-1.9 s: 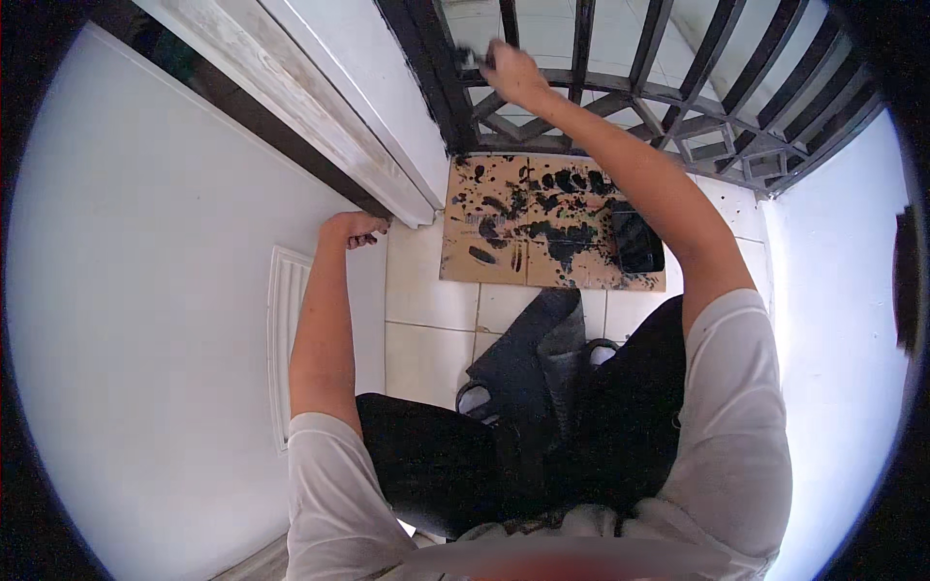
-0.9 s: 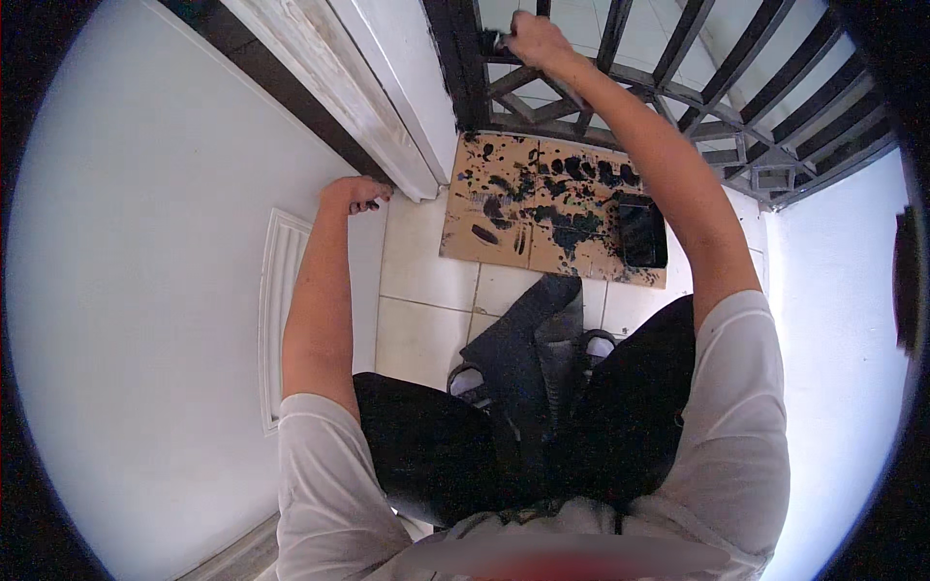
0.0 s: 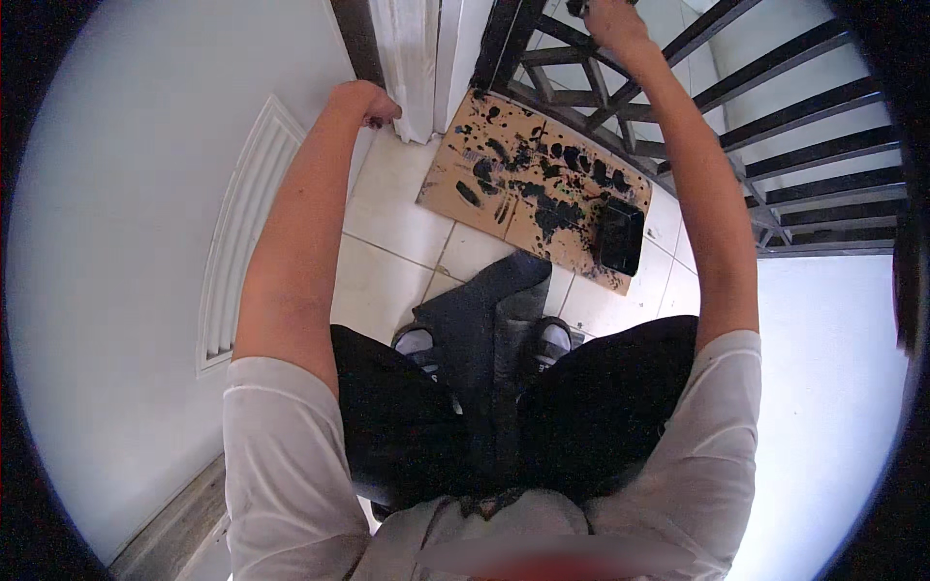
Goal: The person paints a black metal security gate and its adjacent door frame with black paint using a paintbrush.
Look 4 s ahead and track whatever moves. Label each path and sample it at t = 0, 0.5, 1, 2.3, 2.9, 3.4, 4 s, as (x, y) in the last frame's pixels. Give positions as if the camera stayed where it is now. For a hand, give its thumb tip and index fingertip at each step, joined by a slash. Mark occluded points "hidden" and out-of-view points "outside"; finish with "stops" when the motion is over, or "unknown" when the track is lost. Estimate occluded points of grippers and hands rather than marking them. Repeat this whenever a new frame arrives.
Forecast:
paintbrush: (584, 9) (578, 17) (590, 30) (592, 51) (558, 32) outside (585, 9)
left hand: (392, 121)/(378, 126) (397, 123)/(380, 128) (382, 120)/(368, 124) (379, 117)/(366, 121) (374, 120)/(359, 127) (384, 126)/(378, 132) (391, 125)/(378, 129)
right hand: (591, 14)/(605, 14) (588, 19)/(602, 15) (595, 21)/(609, 18) (597, 67)/(613, 83) (569, 42)/(581, 35) outside (595, 28)/(597, 28)

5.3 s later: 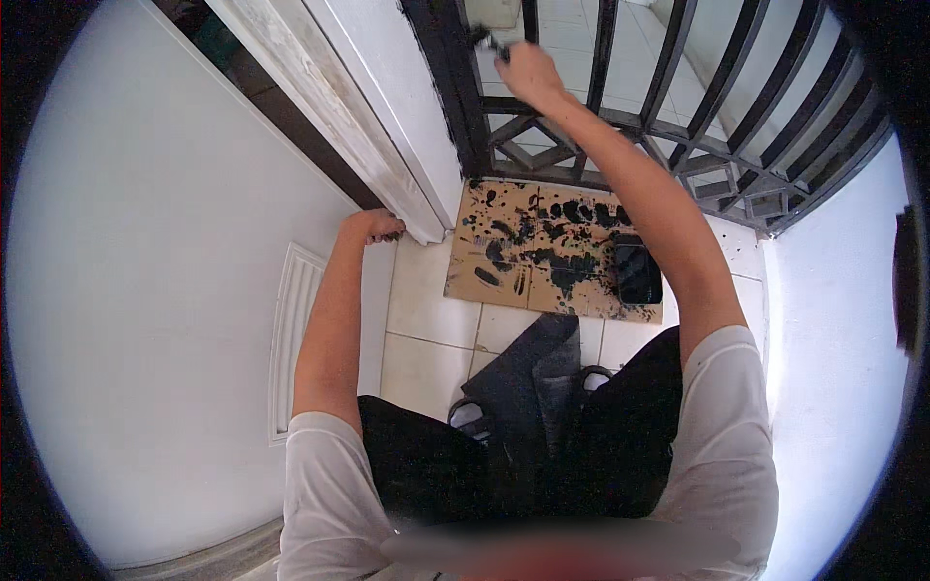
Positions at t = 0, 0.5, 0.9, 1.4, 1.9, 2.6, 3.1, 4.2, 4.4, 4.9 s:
paintbrush: (491, 45) (492, 30) (511, 91) (501, 104) (521, 126) (612, 189) (612, 188) (627, 222) (637, 236) (641, 254)
left hand: (406, 232)/(400, 237) (405, 235)/(398, 239) (405, 231)/(393, 242) (401, 229)/(393, 237) (399, 228)/(389, 239) (402, 227)/(392, 237) (398, 227)/(388, 238) stops
right hand: (498, 67)/(512, 65) (499, 59)/(509, 57) (518, 109)/(529, 104) (512, 115)/(521, 103) (541, 149)/(546, 135) (609, 211)/(614, 180) (618, 198)/(618, 189) (630, 217)/(641, 214) (646, 235)/(658, 232) (655, 254)/(663, 249)

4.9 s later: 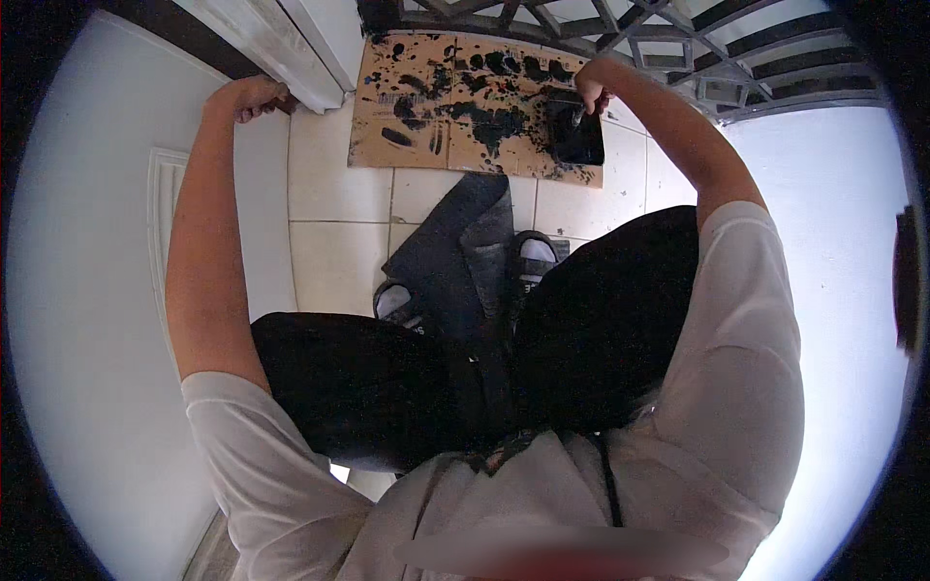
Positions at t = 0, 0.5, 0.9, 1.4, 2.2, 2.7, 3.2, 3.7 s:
paintbrush: (580, 112) (592, 101) (588, 97) (561, 91) (516, 64) (528, 15) hidden (795, 7)
left hand: (284, 93)/(273, 106) (283, 92)/(273, 102) (282, 93)/(276, 100) (297, 107)/(287, 112) (382, 145)/(380, 136) (356, 160)/(358, 159) (163, 537)/(194, 509) (154, 537)/(188, 502)
right hand: (597, 114)/(606, 110) (605, 100)/(614, 96) (607, 91)/(614, 87) (564, 81)/(571, 81) (522, 68)/(523, 61) (529, 23)/(553, 38) unknown

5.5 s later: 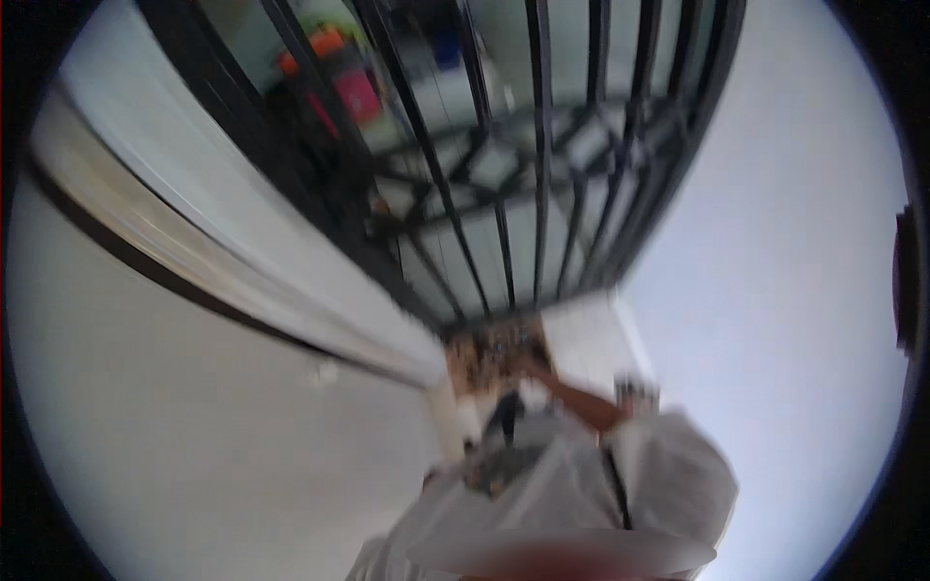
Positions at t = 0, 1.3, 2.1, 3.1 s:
paintbrush: (511, 366) (539, 341) (537, 356) (549, 355)
left hand: (443, 446)/(444, 445) (455, 524)/(458, 523) (468, 528)/(468, 532) (449, 448)/(452, 449)
right hand: (498, 368)/(498, 361) (545, 342)/(544, 346) (542, 362)/(549, 360) (636, 449)/(633, 452)

